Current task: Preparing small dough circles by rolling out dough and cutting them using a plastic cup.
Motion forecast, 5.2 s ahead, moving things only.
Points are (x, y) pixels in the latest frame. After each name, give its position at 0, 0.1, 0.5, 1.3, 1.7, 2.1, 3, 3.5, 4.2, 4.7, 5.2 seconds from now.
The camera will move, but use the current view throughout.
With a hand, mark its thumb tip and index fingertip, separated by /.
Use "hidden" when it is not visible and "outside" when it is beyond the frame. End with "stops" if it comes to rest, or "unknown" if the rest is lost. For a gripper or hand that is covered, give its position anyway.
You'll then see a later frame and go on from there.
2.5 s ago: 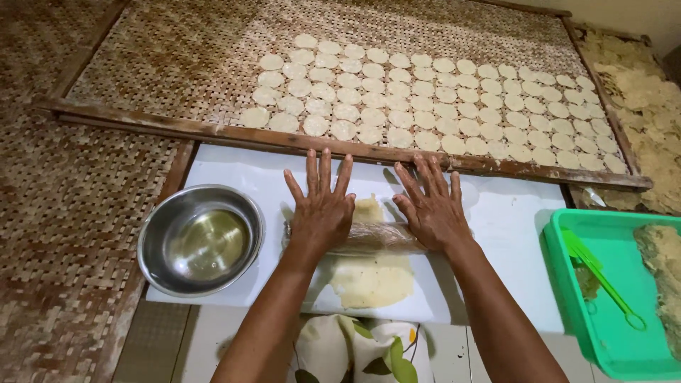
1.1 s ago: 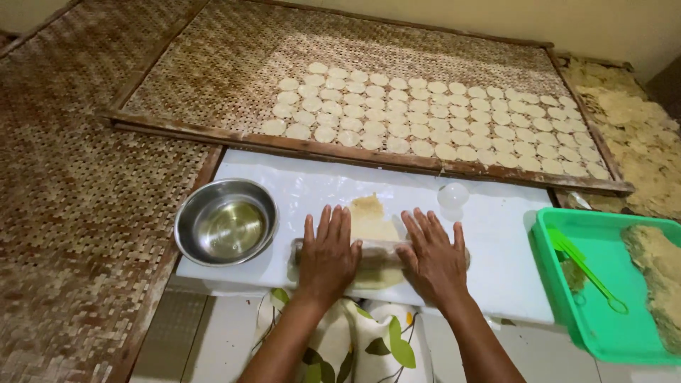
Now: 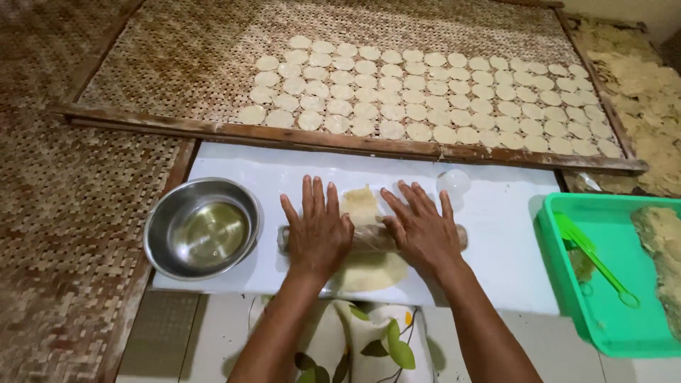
wooden rolling pin: (372, 238) (373, 246) (375, 267) (377, 268) (371, 224) (370, 225) (378, 278) (372, 217) (377, 263) (377, 254) (376, 220)
left hand: (344, 216)/(327, 185) (345, 228)/(327, 196) (348, 266)/(332, 231) (351, 277)/(335, 236) (347, 191)/(332, 155) (348, 201)/(336, 163) (362, 309)/(342, 261) (355, 186)/(338, 147) (336, 271)/(343, 236) (351, 271)/(343, 226) (349, 237)/(339, 200)
right hand: (388, 219)/(386, 190) (390, 230)/(389, 198) (397, 270)/(401, 231) (394, 281)/(405, 239) (383, 195)/(385, 163) (379, 199)/(380, 169) (388, 305)/(408, 258) (379, 189)/(381, 157) (402, 283)/(392, 239) (396, 267)/(398, 224) (391, 226)/(390, 196)

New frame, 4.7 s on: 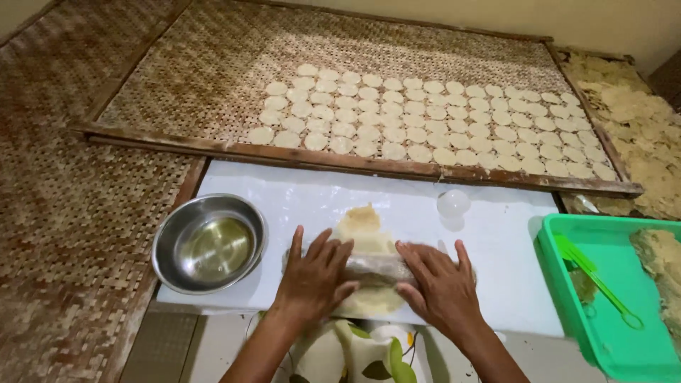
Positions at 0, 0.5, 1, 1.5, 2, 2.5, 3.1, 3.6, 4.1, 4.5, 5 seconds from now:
wooden rolling pin: (380, 269) (379, 235) (379, 256) (378, 229) (381, 263) (378, 282) (376, 232) (383, 278) (384, 263) (376, 230) (372, 210)
left hand: (355, 286)/(347, 241) (353, 252)/(343, 216) (341, 280)/(346, 248) (354, 216)/(342, 183) (338, 274)/(343, 239) (353, 299)/(337, 250) (347, 194)/(334, 156) (354, 280)/(332, 238) (334, 280)/(336, 238) (351, 215)/(333, 178) (347, 168)/(339, 131)
right hand: (399, 283)/(400, 240) (394, 242)/(393, 212) (385, 211)/(372, 192) (382, 216)/(378, 185) (395, 280)/(393, 234) (399, 292)/(405, 252) (397, 195)/(396, 167) (404, 283)/(413, 240) (413, 290)/(405, 246) (400, 219)/(398, 189) (392, 176)/(390, 151)

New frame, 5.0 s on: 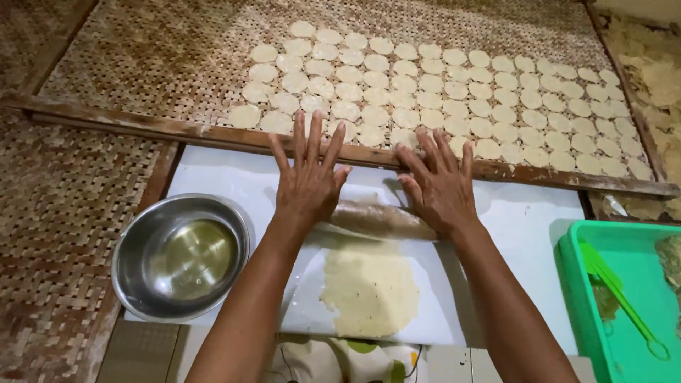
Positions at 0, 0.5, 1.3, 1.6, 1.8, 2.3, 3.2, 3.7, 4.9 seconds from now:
wooden rolling pin: (376, 220) (374, 235) (378, 288) (377, 278) (378, 274) (380, 272) (380, 276) (386, 315) (383, 267)
left hand: (349, 168)/(341, 124) (340, 210)/(318, 176) (337, 305)/(317, 261) (336, 272)/(317, 231) (339, 267)/(320, 227) (338, 261)/(321, 224) (343, 275)/(325, 233) (334, 326)/(332, 272) (345, 237)/(330, 197)
right hand: (402, 180)/(401, 149) (402, 213)/(402, 181) (402, 308)/(423, 257) (370, 344)/(384, 270) (368, 330)/(381, 264) (372, 310)/(380, 252) (398, 296)/(396, 256) (413, 338)/(412, 288) (409, 236)/(405, 203)

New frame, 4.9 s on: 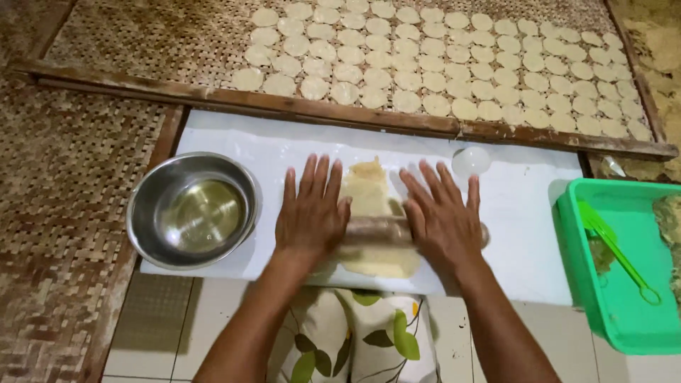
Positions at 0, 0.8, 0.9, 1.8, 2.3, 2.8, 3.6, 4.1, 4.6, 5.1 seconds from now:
wooden rolling pin: (384, 232) (390, 264) (390, 272) (381, 197) (387, 236) (389, 275) (380, 190) (379, 182) (383, 237) (385, 275)
left hand: (347, 202)/(333, 163) (350, 261)/(337, 217) (351, 274)/(337, 228) (351, 152)/(336, 110) (357, 215)/(334, 178) (322, 284)/(344, 235) (355, 165)/(342, 122) (350, 158)/(337, 113) (347, 241)/(328, 200) (341, 308)/(329, 258)
right hand: (410, 202)/(406, 170) (416, 266)/(425, 225) (414, 278)/(428, 235) (394, 153)/(399, 121) (402, 212)/(411, 178) (412, 286)/(418, 238) (399, 167)/(399, 135) (392, 161)/(396, 124) (399, 246)/(413, 203) (400, 328)/(421, 268)

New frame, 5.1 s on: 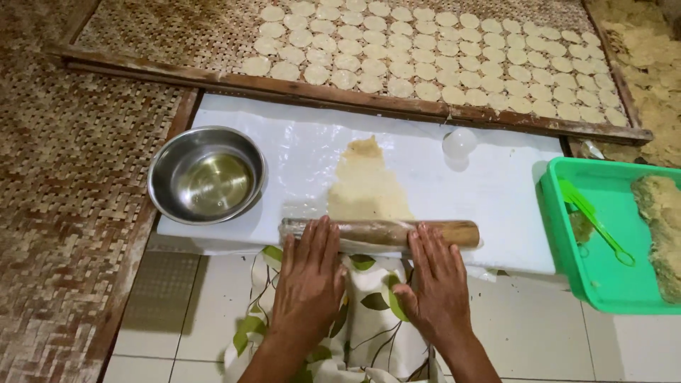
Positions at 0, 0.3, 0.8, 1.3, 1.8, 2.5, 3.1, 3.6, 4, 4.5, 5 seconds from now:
wooden rolling pin: (380, 234) (379, 230) (380, 215) (495, 191) (521, 206) (529, 212) stops
small clear plastic cup: (460, 143) (460, 143) (460, 143) (460, 143) (460, 143) (429, 161) (361, 172) (356, 173) (360, 172) (359, 170) (397, 149)
left hand: (342, 270)/(331, 225) (332, 247)/(329, 208) (328, 234)/(329, 194) (351, 199)/(331, 144) (310, 163)/(312, 118) (312, 163)/(312, 122) (315, 165)/(311, 125) (319, 164)/(312, 125) (320, 165)/(315, 126) stops
right hand: (395, 285)/(414, 235) (397, 252)/(403, 210) (402, 228)/(380, 197) (485, 240)/(524, 204) (490, 198)/(508, 162) (426, 168)/(420, 141) (363, 186)/(345, 158) (363, 181)/(344, 155) (365, 182)/(346, 156) (365, 182)/(346, 154) (395, 157)/(386, 125)

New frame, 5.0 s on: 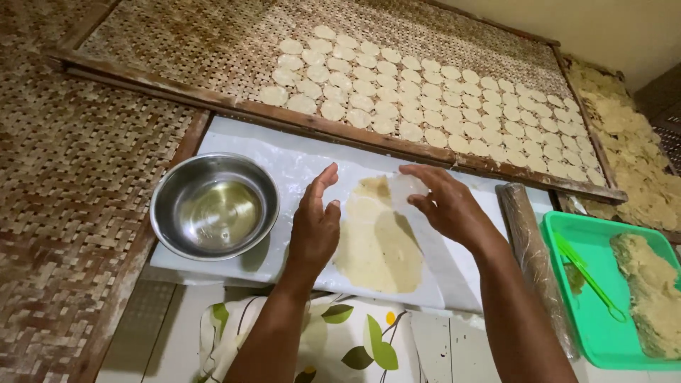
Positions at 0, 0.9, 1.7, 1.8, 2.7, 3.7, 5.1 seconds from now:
small clear plastic cup: (406, 190) (392, 217) (392, 216) (392, 217) (393, 213) (363, 227) (361, 229)
right hand: (408, 200)/(402, 168) (399, 231)/(386, 202) (399, 230)/(384, 201) (400, 231)/(384, 201) (399, 231)/(384, 201) (372, 242)/(356, 211) (366, 241)/(350, 211)

